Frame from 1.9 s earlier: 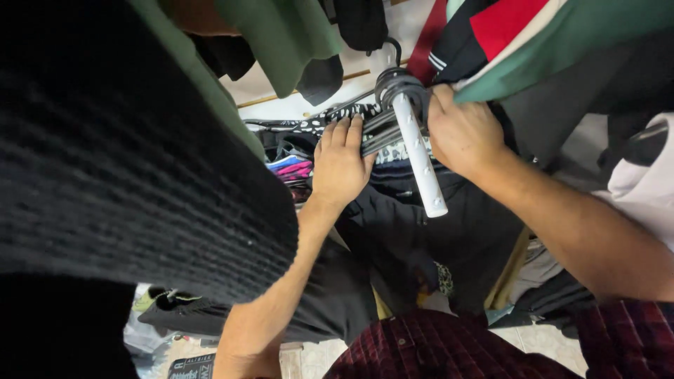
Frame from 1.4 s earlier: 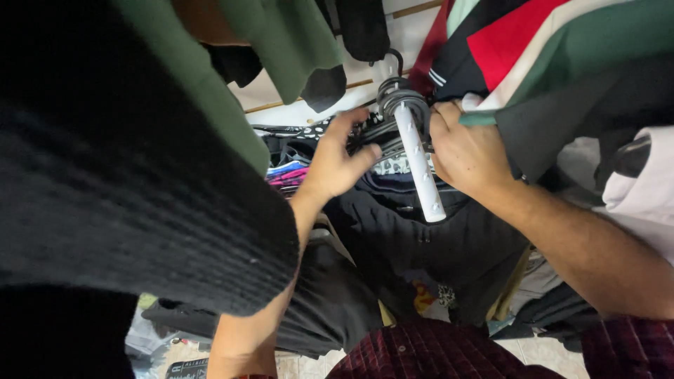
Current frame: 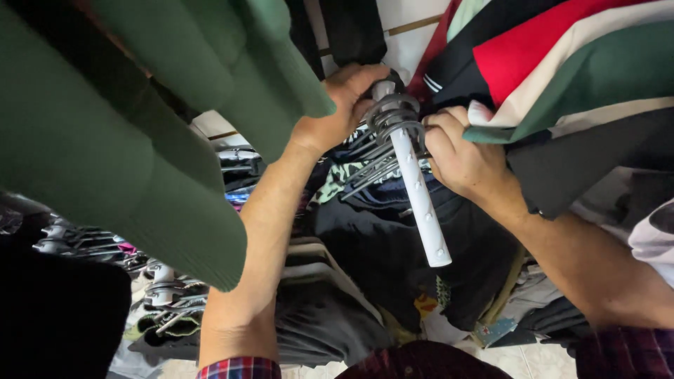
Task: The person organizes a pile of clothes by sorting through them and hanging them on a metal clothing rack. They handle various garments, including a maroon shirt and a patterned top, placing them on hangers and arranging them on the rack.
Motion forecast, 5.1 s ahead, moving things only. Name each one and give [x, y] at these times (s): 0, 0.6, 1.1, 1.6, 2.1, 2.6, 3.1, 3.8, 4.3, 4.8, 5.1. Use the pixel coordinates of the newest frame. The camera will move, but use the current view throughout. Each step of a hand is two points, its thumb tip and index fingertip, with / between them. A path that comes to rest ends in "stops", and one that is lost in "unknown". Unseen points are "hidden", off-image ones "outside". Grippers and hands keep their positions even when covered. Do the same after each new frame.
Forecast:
bunch of dark shorts on hangers: [405, 211] [405, 210] [402, 210] [402, 213] [401, 213] [402, 222] [405, 221] [411, 223] [411, 222] [412, 230] [409, 223]
left hand: [372, 102]/[385, 71] [365, 118]/[385, 97] [380, 128]/[387, 115] [381, 127]/[387, 109] [389, 125]/[394, 103] [395, 139]/[400, 117] [390, 158]/[397, 145] [392, 176]/[399, 154] [400, 169]/[394, 159] [396, 188]/[396, 176] [406, 252]/[379, 207]
right hand: [431, 138]/[435, 141] [438, 159]/[434, 154] [442, 163]/[436, 159] [445, 161]/[444, 160] [443, 156]/[442, 160] [446, 175]/[446, 180] [445, 183]/[441, 182] [434, 188]/[438, 170] [446, 188]/[445, 177] [444, 205]/[446, 194] [444, 248]/[455, 184]

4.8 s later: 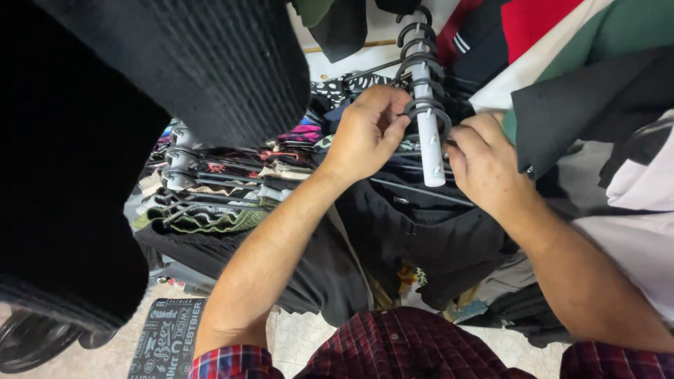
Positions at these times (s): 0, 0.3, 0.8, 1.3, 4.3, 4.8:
bunch of dark shorts on hangers: [411, 177] [409, 173] [407, 160] [407, 160] hidden hidden
left hand: [405, 117]/[407, 104] [402, 181]/[385, 136] [392, 186]/[356, 146] [352, 325]/[350, 307] unknown
right hand: [446, 141]/[449, 132] [437, 190]/[460, 127] [439, 135]/[457, 103] [463, 190]/[515, 167] unknown

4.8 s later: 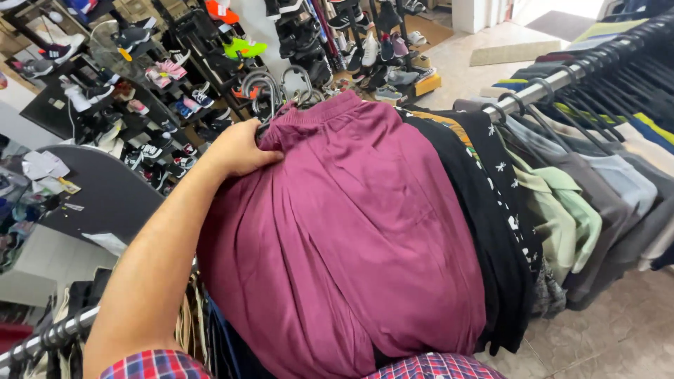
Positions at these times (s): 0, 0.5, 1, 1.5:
bundle of assorted clothes on hangers: [348, 211] [356, 230] [319, 260] [302, 247]
black shorts with small white print on hanger: [500, 189] [499, 194] [482, 177] [491, 215]
mustard floral shorts on hanger: [451, 132] [426, 117] [338, 152] [302, 181]
left hand: [283, 157]/[264, 141] [262, 190]/[262, 187] [278, 229]/[281, 232] [251, 209]/[252, 218]

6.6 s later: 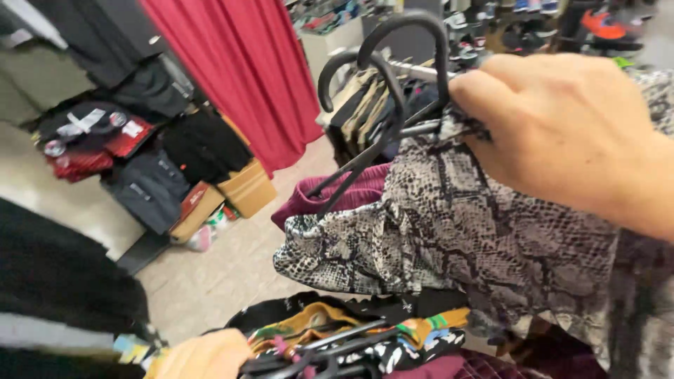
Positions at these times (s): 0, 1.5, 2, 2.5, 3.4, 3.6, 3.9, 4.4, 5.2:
bundle of assorted clothes on hangers: [358, 353] [64, 300] outside outside outside outside outside outside outside
maroon shorts on hanger: [332, 197] outside outside outside outside outside outside outside outside
snake-print shorts on hanger: [463, 232] outside outside outside outside outside outside outside outside
mustard floral shorts on hanger: [337, 321] [31, 318] outside outside hidden hidden hidden outside outside
left hand: [246, 372]/[250, 357] [45, 360]/[23, 348] outside outside outside outside outside outside outside
right hand: [479, 124]/[483, 103] [68, 256]/[48, 269] outside outside outside outside outside outside outside

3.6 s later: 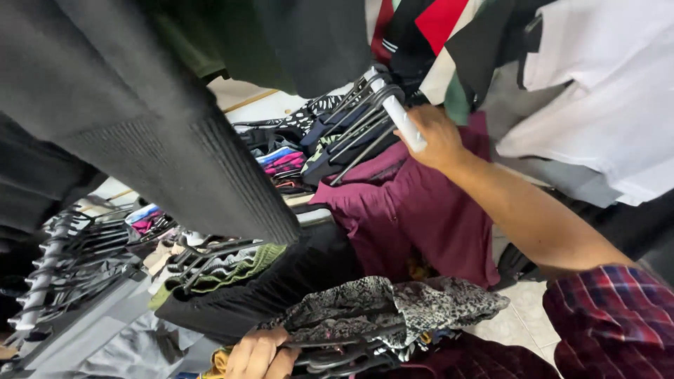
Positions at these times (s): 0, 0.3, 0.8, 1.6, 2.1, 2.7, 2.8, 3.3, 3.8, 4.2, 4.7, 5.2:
bundle of assorted clothes on hangers: [363, 356] [344, 351] [387, 320] [422, 299] [412, 296] [405, 298] [406, 299] [407, 309] [409, 301] [414, 303] [426, 301] [421, 301]
maroon shorts on hanger: [411, 205] [400, 209] [411, 147] stops
snake-print shorts on hanger: [384, 307] [371, 297] [391, 256] [452, 215] [432, 196] [429, 195] [433, 193] [438, 187] [447, 136] stops
black shorts with small white print on hanger: hidden hidden hidden hidden hidden hidden hidden hidden hidden [412, 261] [419, 242] [440, 218]
mustard floral shorts on hanger: hidden hidden [371, 303] [400, 275] [392, 272] [385, 274] [386, 276] [386, 284] [389, 278] [393, 274] [413, 265] [413, 266]
left hand: [292, 346]/[297, 350] [299, 349]/[296, 335] [363, 341]/[343, 309] [380, 307]/[375, 294] [371, 303]/[363, 290] [372, 308]/[359, 296] [375, 309]/[361, 299] [371, 317]/[361, 309] [368, 319]/[360, 302] [382, 298]/[373, 282] [377, 295]/[381, 292] [370, 304]/[376, 298]
right hand: [396, 133]/[409, 121] [400, 142]/[411, 120] [446, 267]/[424, 262] [458, 201]/[466, 192] [424, 138]/[443, 135] [425, 143]/[431, 137] [429, 129]/[432, 125] [423, 123]/[424, 123] [444, 200]/[440, 176] [452, 278]/[455, 274] [473, 241]/[495, 235] [484, 166]/[503, 169]

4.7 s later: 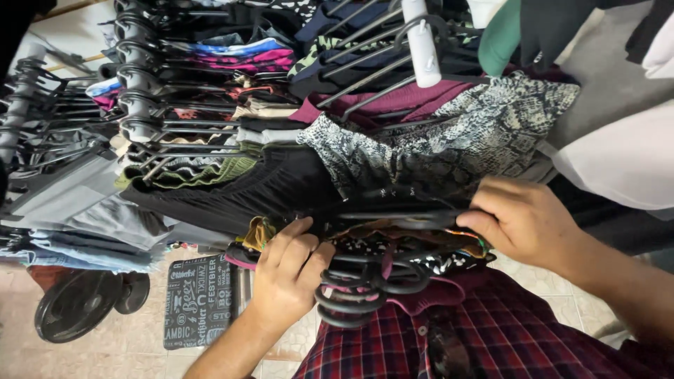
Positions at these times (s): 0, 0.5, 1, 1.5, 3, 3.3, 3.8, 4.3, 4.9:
bundle of assorted clothes on hangers: [374, 272] [367, 271] [363, 267] [363, 265] [399, 254] [405, 258] [403, 255] [398, 253] [357, 267]
black shorts with small white print on hanger: [390, 205] [428, 182] [409, 167] [400, 157] [316, 120] stops
mustard floral shorts on hanger: [374, 230] [373, 230] [369, 229] [364, 230] [423, 182] [417, 176] [410, 163] [406, 169] [431, 160]
left hand: [321, 252]/[330, 248] [309, 260]/[321, 253] [295, 260]/[310, 250] [296, 260]/[308, 251] [351, 241]/[358, 236] [356, 243]/[365, 237] [347, 240]/[360, 235] [348, 238]/[355, 233] [314, 261]/[324, 257]
right hand: [459, 217]/[488, 216] [513, 127]/[537, 137] [467, 96]/[497, 111] [453, 66]/[464, 61] [502, 128]/[519, 133] [480, 88]/[503, 102] [447, 67]/[482, 73] [455, 89]/[481, 84] [302, 155]/[290, 131]

